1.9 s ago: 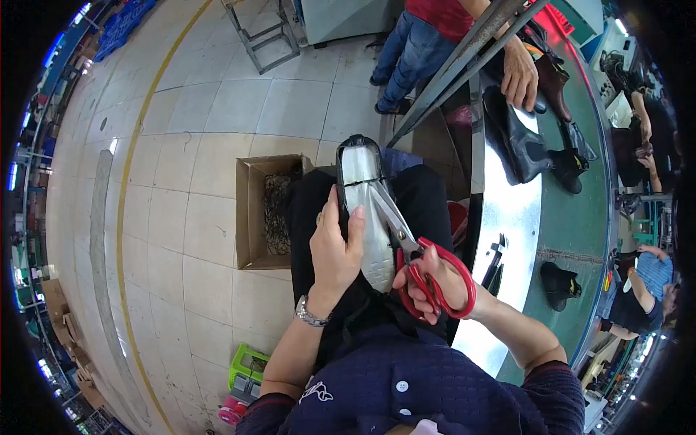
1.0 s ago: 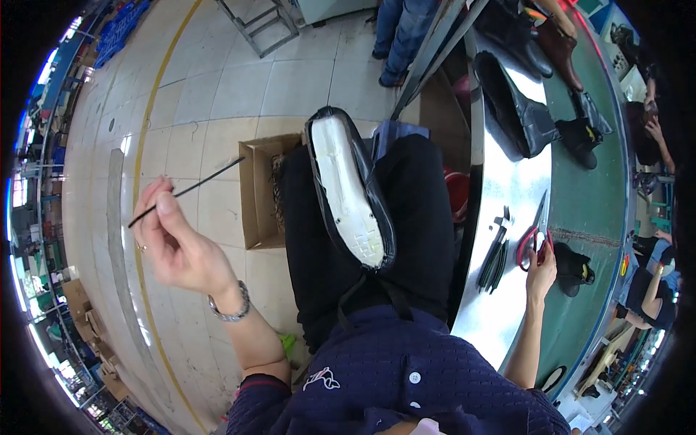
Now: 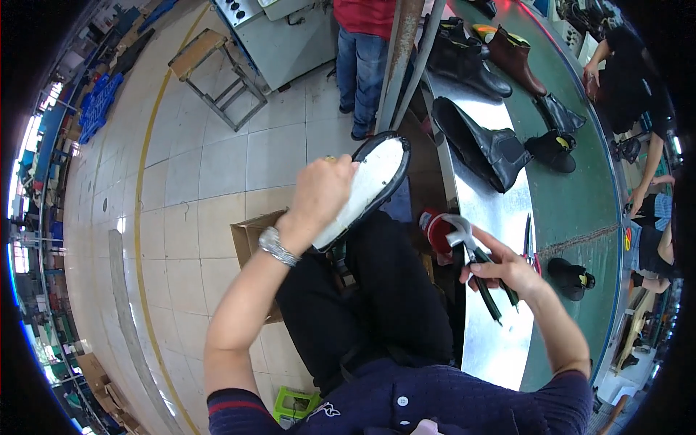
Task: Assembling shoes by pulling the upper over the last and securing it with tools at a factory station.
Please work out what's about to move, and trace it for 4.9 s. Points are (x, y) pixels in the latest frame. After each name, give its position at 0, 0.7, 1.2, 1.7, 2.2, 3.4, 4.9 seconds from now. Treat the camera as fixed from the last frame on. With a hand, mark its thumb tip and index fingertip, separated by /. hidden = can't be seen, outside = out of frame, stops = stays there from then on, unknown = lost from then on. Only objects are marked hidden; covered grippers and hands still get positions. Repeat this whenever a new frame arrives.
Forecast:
black ankle boot on a white last: (362, 190) (366, 196) (357, 203) (354, 200) (356, 200) (358, 196) (311, 274)
green-handled lasting pliers: (476, 261) (419, 209) (387, 142) (392, 151) (388, 184) (344, 204) (348, 309)
left hand: (358, 168)/(342, 169) (369, 229)/(352, 181) (379, 217)/(363, 180) (374, 216)/(358, 180) (374, 217)/(359, 186) (351, 223)/(335, 190) (288, 277)/(285, 294)
right hand: (471, 274)/(468, 229) (405, 219)/(389, 166) (395, 173)/(390, 106) (403, 174)/(390, 120) (406, 195)/(376, 152) (383, 208)/(360, 159) (387, 302)/(370, 261)

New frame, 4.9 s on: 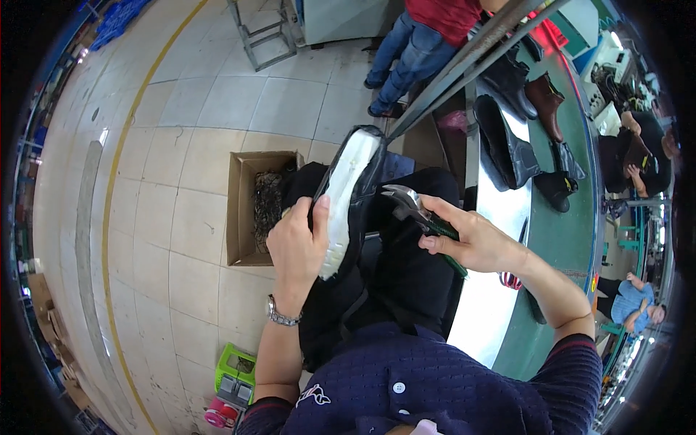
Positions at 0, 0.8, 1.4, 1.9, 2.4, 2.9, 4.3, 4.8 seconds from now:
black ankle boot on a white last: (348, 202) (372, 208) (369, 215) (367, 211) (361, 214) (366, 210) (361, 208) (362, 213)
green-handled lasting pliers: (426, 220) (392, 227) (352, 163) (373, 160) (376, 187) (393, 230) (357, 268) (446, 207)
left hand: (326, 199)/(311, 220) (353, 232)/(345, 219) (357, 188)/(351, 173) (361, 192)/(350, 172) (363, 207)/(355, 184) (332, 216)/(350, 195) (368, 271)/(370, 252) (364, 199)/(358, 185)
right hand: (427, 242)/(417, 200) (406, 250)/(375, 209) (384, 191)/(328, 131) (391, 179)/(363, 139) (380, 206)/(342, 158) (417, 234)/(363, 237) (388, 258)/(329, 243) (453, 211)/(432, 197)

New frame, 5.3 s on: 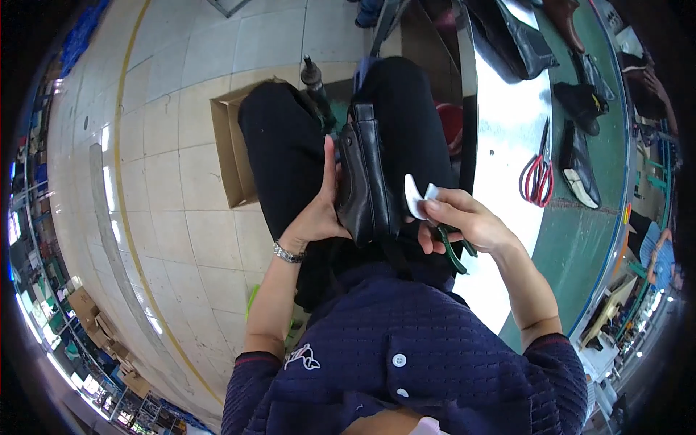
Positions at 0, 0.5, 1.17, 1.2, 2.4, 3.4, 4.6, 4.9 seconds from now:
black ankle boot on a white last: (367, 176) (361, 184) (352, 174) (350, 173) (356, 159) (556, 154) hidden hidden
green-handled lasting pliers: (435, 220) (419, 225) (415, 213) (413, 212) (416, 199) hidden (505, 223) (505, 223)
black ankle boot on a banded white last: (579, 165) (579, 165) (579, 165) (579, 165) (579, 165) (579, 165) (580, 177) (596, 204)
left hand: (368, 243)/(324, 137) (363, 148)/(360, 151) (346, 134)/(350, 141) (344, 134)/(349, 141) (350, 119)/(355, 131) (469, 48)/(478, 63) (465, 166)/(472, 166) (479, 180)/(483, 167)
right hand: (425, 203)/(415, 219) (393, 210)/(417, 249) (379, 197)/(420, 233) (380, 197)/(418, 235) (400, 179)/(417, 221) (543, 231)/(577, 196) (580, 189)/(583, 171) (606, 200)/(607, 178)

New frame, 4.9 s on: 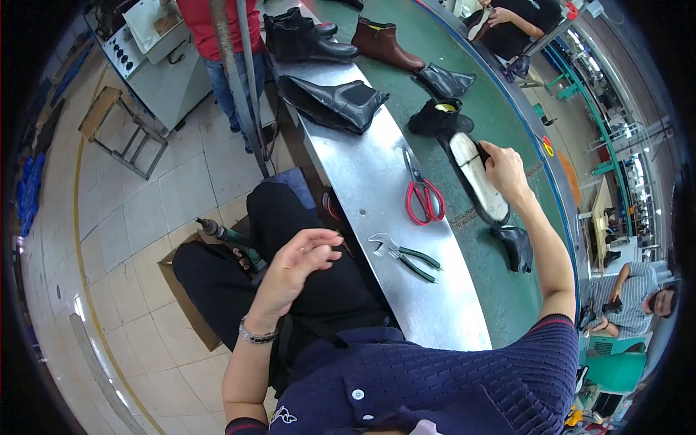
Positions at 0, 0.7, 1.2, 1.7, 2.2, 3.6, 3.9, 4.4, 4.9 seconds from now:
black ankle boot on a banded white last: (476, 176) (208, 241) (207, 234) (239, 239) (246, 225) (272, 255) (269, 252) (235, 278) (196, 276)
left hand: (327, 248)/(336, 234) (256, 281)/(195, 236) (239, 256)/(214, 226) (226, 223)/(222, 204) (233, 226)/(208, 221) (299, 268)/(272, 244) (289, 261)/(270, 236) (242, 291)/(247, 248) (194, 269)/(217, 249)
right hand: (492, 162)/(480, 144) (265, 286)/(248, 241) (247, 282)/(244, 218) (275, 242)/(266, 222) (267, 233)/(266, 205) (310, 262)/(326, 255) (306, 253)/(318, 242) (273, 315)/(234, 265) (357, 247)/(356, 210)

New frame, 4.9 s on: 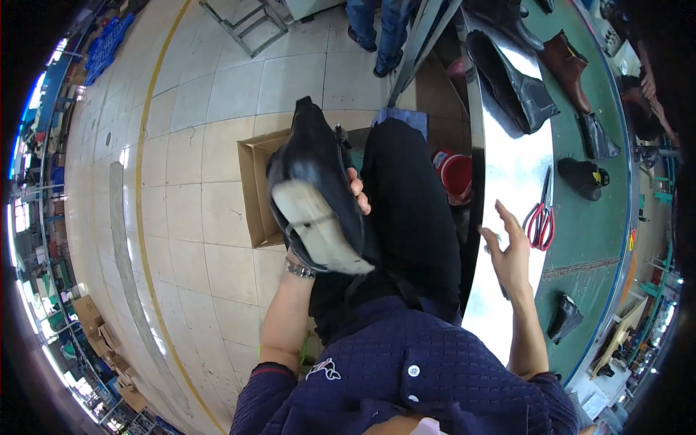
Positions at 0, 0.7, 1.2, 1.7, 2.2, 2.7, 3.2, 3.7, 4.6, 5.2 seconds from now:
green-handled lasting pliers: (506, 264) (509, 253) (328, 93) (326, 96) (337, 96) (336, 94) (292, 60) (320, 82) (413, 87) (435, 245)
black ankle boot on a banded white last: (318, 190) (367, 187) (355, 169) (358, 166) (355, 167) (360, 168) (357, 173) (363, 177) (356, 174) (383, 223)
left hand: (317, 180)/(355, 172) (332, 185)/(354, 176) (335, 120)/(335, 101) (340, 120)/(340, 102) (334, 109)/(334, 101) (334, 111)/(330, 104) (331, 116)/(325, 104) (329, 121)/(322, 103) (351, 166)/(342, 150) (367, 293)/(344, 192)
right hand: (481, 239)/(499, 205) (506, 267)/(505, 253) (394, 156)/(391, 118) (382, 154)/(383, 115) (400, 155)/(384, 106) (404, 149)/(382, 95) (369, 115)/(338, 54) (375, 116)/(336, 69) (421, 129)/(417, 84) (417, 268)/(420, 244)

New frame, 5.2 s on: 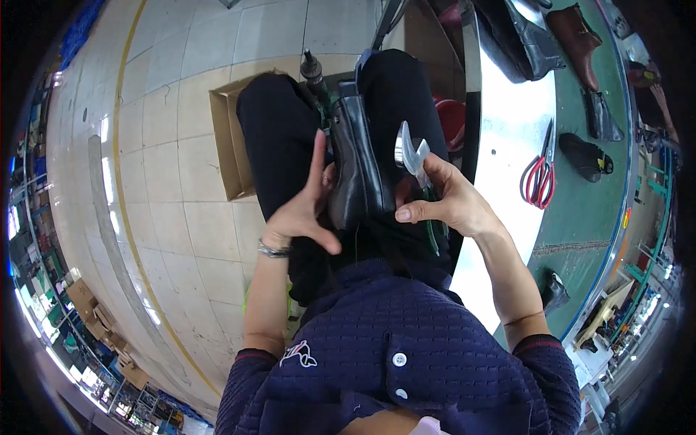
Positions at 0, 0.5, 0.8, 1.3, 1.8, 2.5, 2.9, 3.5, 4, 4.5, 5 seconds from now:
green-handled lasting pliers: (423, 183) (409, 228) (417, 233) (401, 222) (403, 238) (415, 233) (410, 233) (497, 196) (491, 198) stops
black ankle boot on a banded white last: (360, 161) (351, 181) (358, 189) (347, 184) (347, 180) (354, 196) (348, 185) (358, 182) (392, 187) (350, 162) (349, 179)
left hand: (343, 245)/(317, 129) (351, 145)/(353, 140) (362, 153)/(361, 152) (339, 133)/(345, 141) (332, 132)/(339, 142) (351, 164)/(353, 166) (345, 149)/(349, 153) (349, 157)/(357, 143) (413, 193)/(390, 150) (336, 139)/(354, 127) (343, 151)/(348, 134)
right hand: (401, 215)/(405, 187) (393, 211)/(402, 244) (393, 225)/(422, 253) (379, 210)/(405, 248) (378, 240)/(394, 246) (386, 234)/(431, 250) (386, 225)/(415, 254) (485, 201)/(496, 176) (393, 205)/(418, 198) (361, 236)/(373, 155) (365, 220)/(374, 174)

